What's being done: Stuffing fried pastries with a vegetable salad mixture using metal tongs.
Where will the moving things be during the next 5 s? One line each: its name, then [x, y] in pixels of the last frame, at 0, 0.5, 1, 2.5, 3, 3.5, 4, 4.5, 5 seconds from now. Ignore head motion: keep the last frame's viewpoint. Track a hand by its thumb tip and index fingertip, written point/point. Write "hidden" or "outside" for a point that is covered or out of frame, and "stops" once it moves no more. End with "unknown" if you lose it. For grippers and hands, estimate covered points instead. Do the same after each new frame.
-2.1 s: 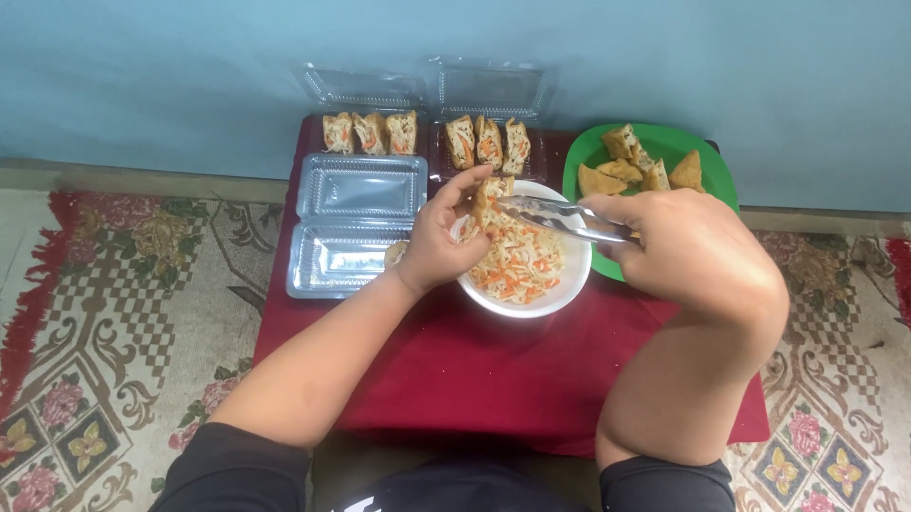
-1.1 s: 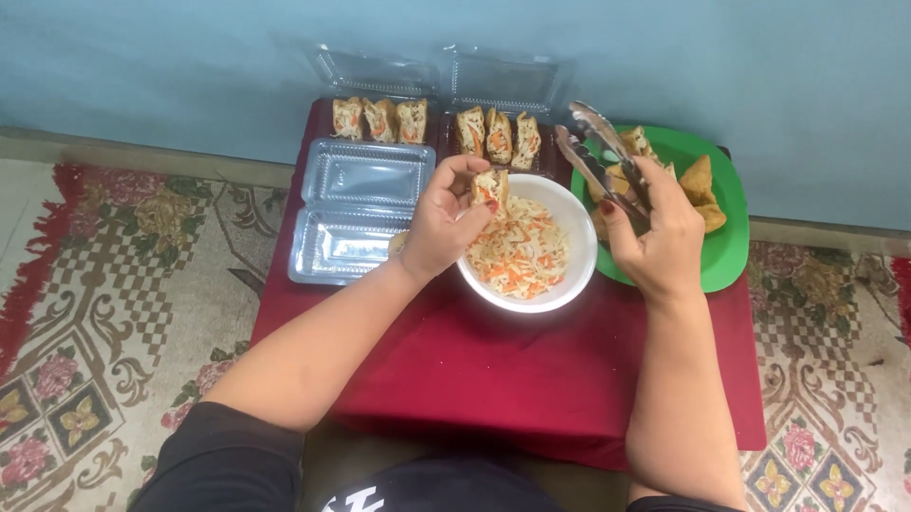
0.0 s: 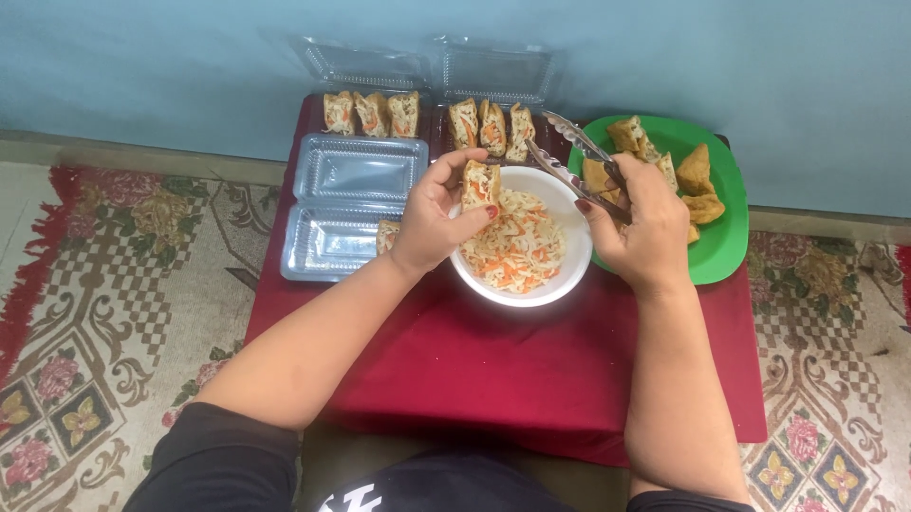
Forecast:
metal tongs: [585, 169] [586, 167] [580, 196] [570, 191] stops
left hand: [501, 214]/[492, 156] [495, 199]/[492, 157] [484, 197]/[487, 158] [475, 196]/[487, 176] [489, 188]/[494, 158] [490, 199]/[491, 165] [493, 197]/[490, 163] [464, 230]/[499, 149] [454, 235]/[498, 148]
right hand: [577, 195]/[608, 162] [578, 193]/[610, 159] [588, 222]/[598, 191] [572, 213]/[594, 187] stops

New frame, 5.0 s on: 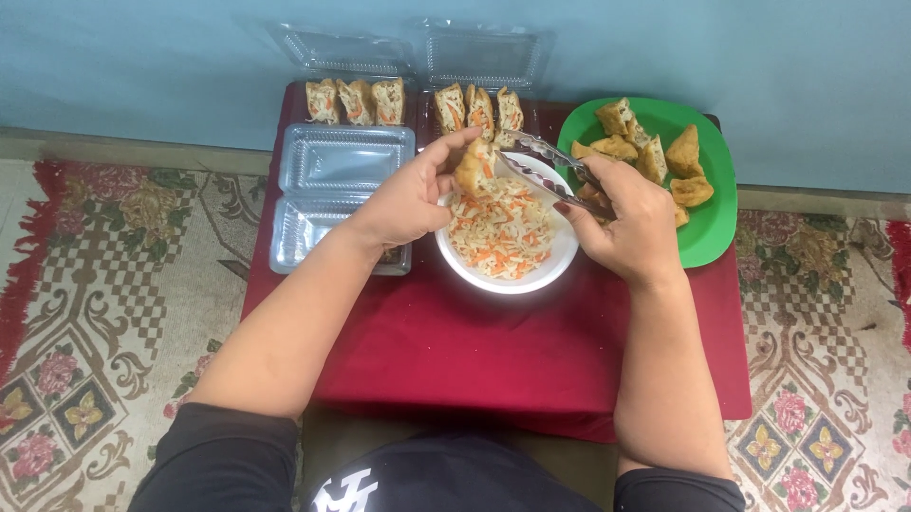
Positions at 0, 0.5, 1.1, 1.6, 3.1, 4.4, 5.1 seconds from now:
metal tongs: [555, 172] [554, 171] [564, 168] [566, 166] [566, 195] [567, 225] [552, 221]
stuffed fried pastry: [475, 168] [484, 191] [490, 183] [464, 167] [458, 165] [451, 169] [451, 180]
left hand: [439, 223]/[480, 132] [449, 199]/[482, 152] [481, 192]/[489, 180] [445, 172]/[459, 145] [455, 200]/[455, 147] [459, 203]/[447, 139] [455, 213]/[432, 149]
right hand: [550, 199]/[578, 169] [553, 199]/[578, 168] [555, 199]/[581, 166] [558, 195]/[584, 163] [585, 213]/[594, 203] [576, 252]/[593, 232] [564, 242]/[576, 225]

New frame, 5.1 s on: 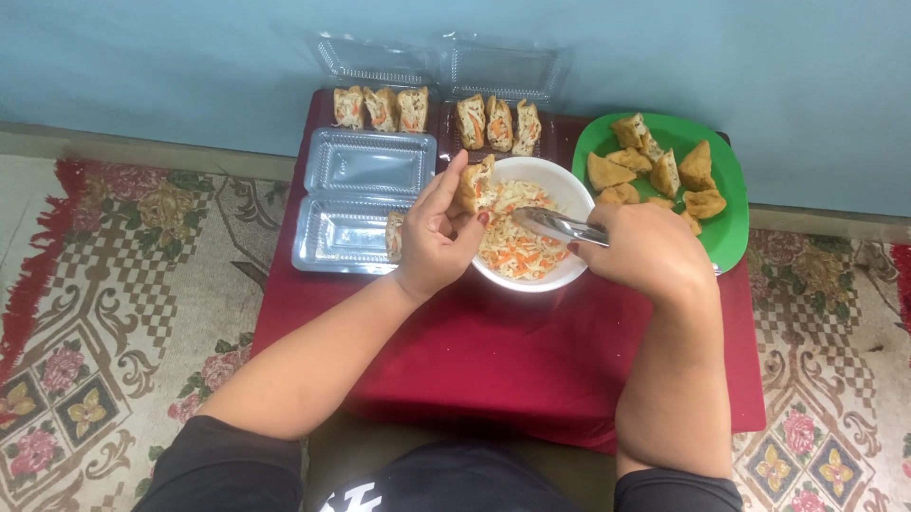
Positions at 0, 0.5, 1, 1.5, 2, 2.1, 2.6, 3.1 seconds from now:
metal tongs: [572, 229] [576, 200] [591, 220] [575, 230] [586, 215] [585, 210] [550, 220] [593, 199]
stuffed fried pastry: [477, 185] [473, 180] [473, 182] [469, 181] [468, 179] [466, 178] [476, 179] [479, 162]
left hand: [479, 217]/[460, 154] [475, 216]/[457, 154] [480, 220]/[461, 159] [477, 216]/[455, 158] [477, 213]/[460, 157] [479, 210]/[460, 155] [495, 211]/[469, 150] [483, 189]/[480, 139]
right hand: [585, 249]/[595, 234] [592, 230]/[592, 204] [596, 247]/[606, 212] [590, 251]/[586, 211] [598, 243]/[599, 213] [596, 244]/[602, 212] [560, 256]/[567, 220] [601, 244]/[613, 200]

